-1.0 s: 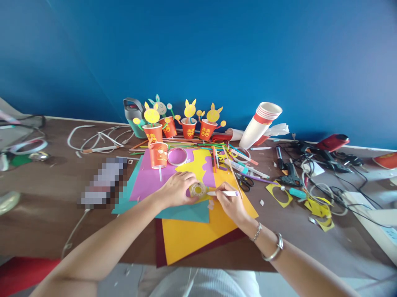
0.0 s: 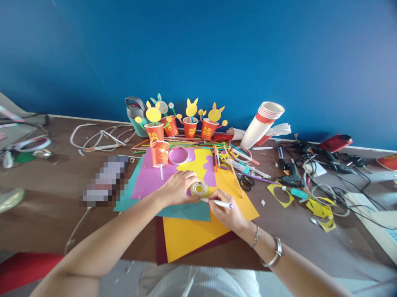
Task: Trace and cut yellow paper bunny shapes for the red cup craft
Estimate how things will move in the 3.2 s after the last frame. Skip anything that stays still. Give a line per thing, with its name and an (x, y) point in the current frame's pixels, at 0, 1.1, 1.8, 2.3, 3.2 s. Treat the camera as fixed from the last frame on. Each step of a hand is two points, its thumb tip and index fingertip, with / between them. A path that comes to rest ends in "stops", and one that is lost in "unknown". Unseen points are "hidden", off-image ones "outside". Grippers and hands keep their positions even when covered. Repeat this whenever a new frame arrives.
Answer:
white marker with purple end: (218, 203) (225, 188) (209, 188) (205, 188) (204, 188)
right hand: (210, 201)/(212, 206) (217, 188)/(211, 184) (210, 195)/(200, 182) (206, 192)/(198, 181) (209, 189)/(199, 183)

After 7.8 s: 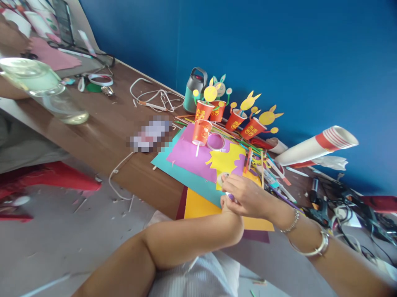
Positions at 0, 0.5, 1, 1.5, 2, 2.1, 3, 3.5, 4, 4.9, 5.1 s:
white marker with purple end: (230, 196) (225, 191) (221, 179) (218, 169) (218, 164) (217, 163) (218, 163) (218, 161) (222, 158) (237, 164) (241, 166)
right hand: (229, 195)/(225, 198) (225, 192)/(221, 192) (221, 182)/(219, 182) (219, 174)/(218, 173) (216, 166)/(219, 165) (216, 165)/(219, 164) (214, 164)/(219, 162) (215, 162)/(220, 160) (220, 156)/(224, 158) (239, 162)/(239, 163) (243, 165)/(242, 166)

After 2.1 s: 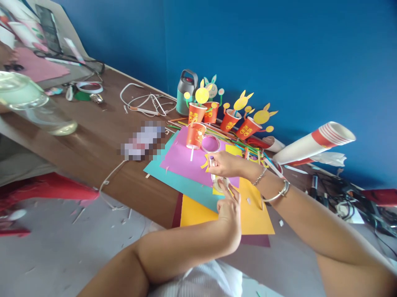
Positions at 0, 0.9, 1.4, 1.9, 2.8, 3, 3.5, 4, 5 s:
white marker with purple end: (212, 167) (212, 167) (213, 165) (217, 162) (233, 167) (237, 168) (246, 177) (254, 180) (264, 158)
small clear tape roll: (221, 184) (221, 183) (221, 183) (220, 184) (220, 183) (220, 182) (220, 182) (221, 181) (248, 166)
yellow paper piece with cut edges: (228, 153) (228, 153) (228, 153) (228, 153) (228, 153) (228, 153) (228, 153) (228, 153) (232, 171)
left hand: (224, 208)/(238, 188) (223, 207)/(236, 187) (222, 207)/(238, 183) (222, 205)/(237, 184) (222, 199)/(227, 184) (222, 197)/(227, 184) (222, 195)/(227, 181) (224, 193)/(227, 183) (219, 157)/(224, 156)
right hand: (211, 170)/(214, 168) (209, 168)/(213, 166) (210, 166)/(215, 164) (215, 160)/(219, 162) (235, 164)/(235, 165) (239, 167)/(238, 168) (247, 176)/(246, 178) (260, 178)/(259, 180) (247, 172)/(247, 159)

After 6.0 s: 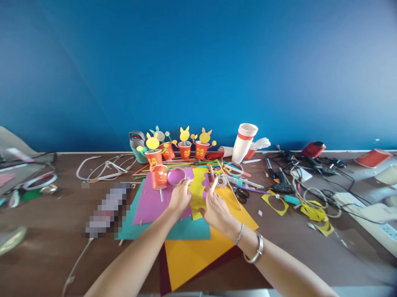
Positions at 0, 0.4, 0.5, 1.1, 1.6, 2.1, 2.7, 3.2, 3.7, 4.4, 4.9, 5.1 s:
white marker with purple end: (214, 185) (219, 174) (222, 175) (215, 173) (209, 187) (208, 183) (209, 183) (209, 187) (216, 183) (225, 177) (228, 174) (237, 172)
small clear tape roll: (221, 181) (221, 181) (221, 181) (221, 181) (221, 181) (221, 181) (221, 181) (221, 181) (221, 181) (221, 181) (226, 176) (226, 172)
yellow paper piece with cut edges: (198, 191) (200, 180) (202, 173) (191, 164) (187, 162) (192, 167) (190, 165) (190, 167) (191, 174) (201, 205) (204, 211) (205, 207)
left hand: (185, 189)/(194, 182) (185, 180)/(185, 178) (189, 179)/(185, 187) (192, 179)/(187, 184) (191, 176)/(183, 184) (193, 178)/(185, 183) (192, 178)/(183, 185) (192, 179)/(184, 185) (190, 180)/(185, 180) (193, 197)/(181, 205) (197, 198)/(201, 194) (197, 198)/(200, 196)
right hand: (202, 209)/(203, 192) (211, 193)/(208, 182) (212, 190)/(211, 180) (211, 191)/(205, 183) (209, 189)/(205, 187) (206, 191)/(205, 190) (211, 187)/(208, 186) (216, 185)/(212, 185) (216, 191)/(210, 176) (229, 180)/(225, 173) (227, 179)/(225, 172) (235, 174)/(236, 168)

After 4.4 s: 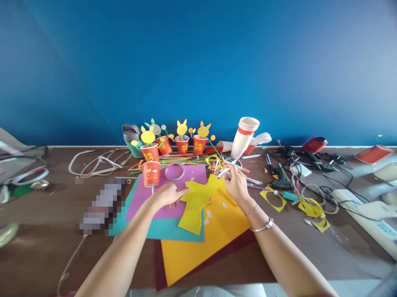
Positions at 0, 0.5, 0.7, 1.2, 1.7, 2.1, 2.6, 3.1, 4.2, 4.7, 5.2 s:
white marker with purple end: (223, 172) (226, 170) (235, 168) (203, 192) (205, 183) (208, 180) (205, 180) (209, 182) (213, 188) (213, 182) (208, 187)
small clear tape roll: (227, 174) (226, 174) (227, 170) (199, 200) stops
yellow paper piece with cut edges: (198, 201) (201, 206) (202, 203) (205, 210) stops
left hand: (190, 193)/(177, 202) (194, 194)/(198, 190) (194, 194)/(197, 192) (197, 196)/(199, 189) (198, 208)/(200, 191) (199, 206)/(202, 190) (195, 204)/(202, 190) (198, 208)/(202, 192) stops
right hand: (227, 176)/(223, 169) (224, 175)/(223, 168) (233, 170)/(234, 164) (206, 199)/(198, 191) (206, 188)/(202, 181) (204, 180)/(204, 178) (206, 184)/(202, 178) (204, 180)/(204, 179) (205, 180)/(212, 189) (207, 184)/(210, 188) (204, 190)/(206, 193)

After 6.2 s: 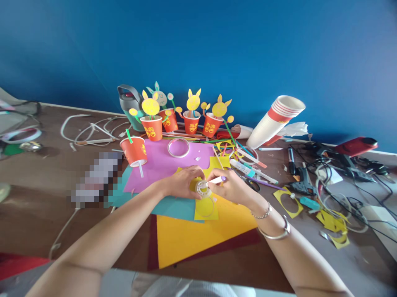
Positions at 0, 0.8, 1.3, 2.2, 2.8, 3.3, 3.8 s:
white marker with purple end: (215, 181) (221, 180) (219, 184) (224, 193) (223, 193) (217, 198) (216, 198)
right hand: (211, 185)/(210, 186) (214, 183)/(212, 184) (215, 188)/(213, 188) (229, 204)/(210, 193) (217, 192)/(216, 193) (214, 195)/(212, 197) (212, 195)/(210, 198)

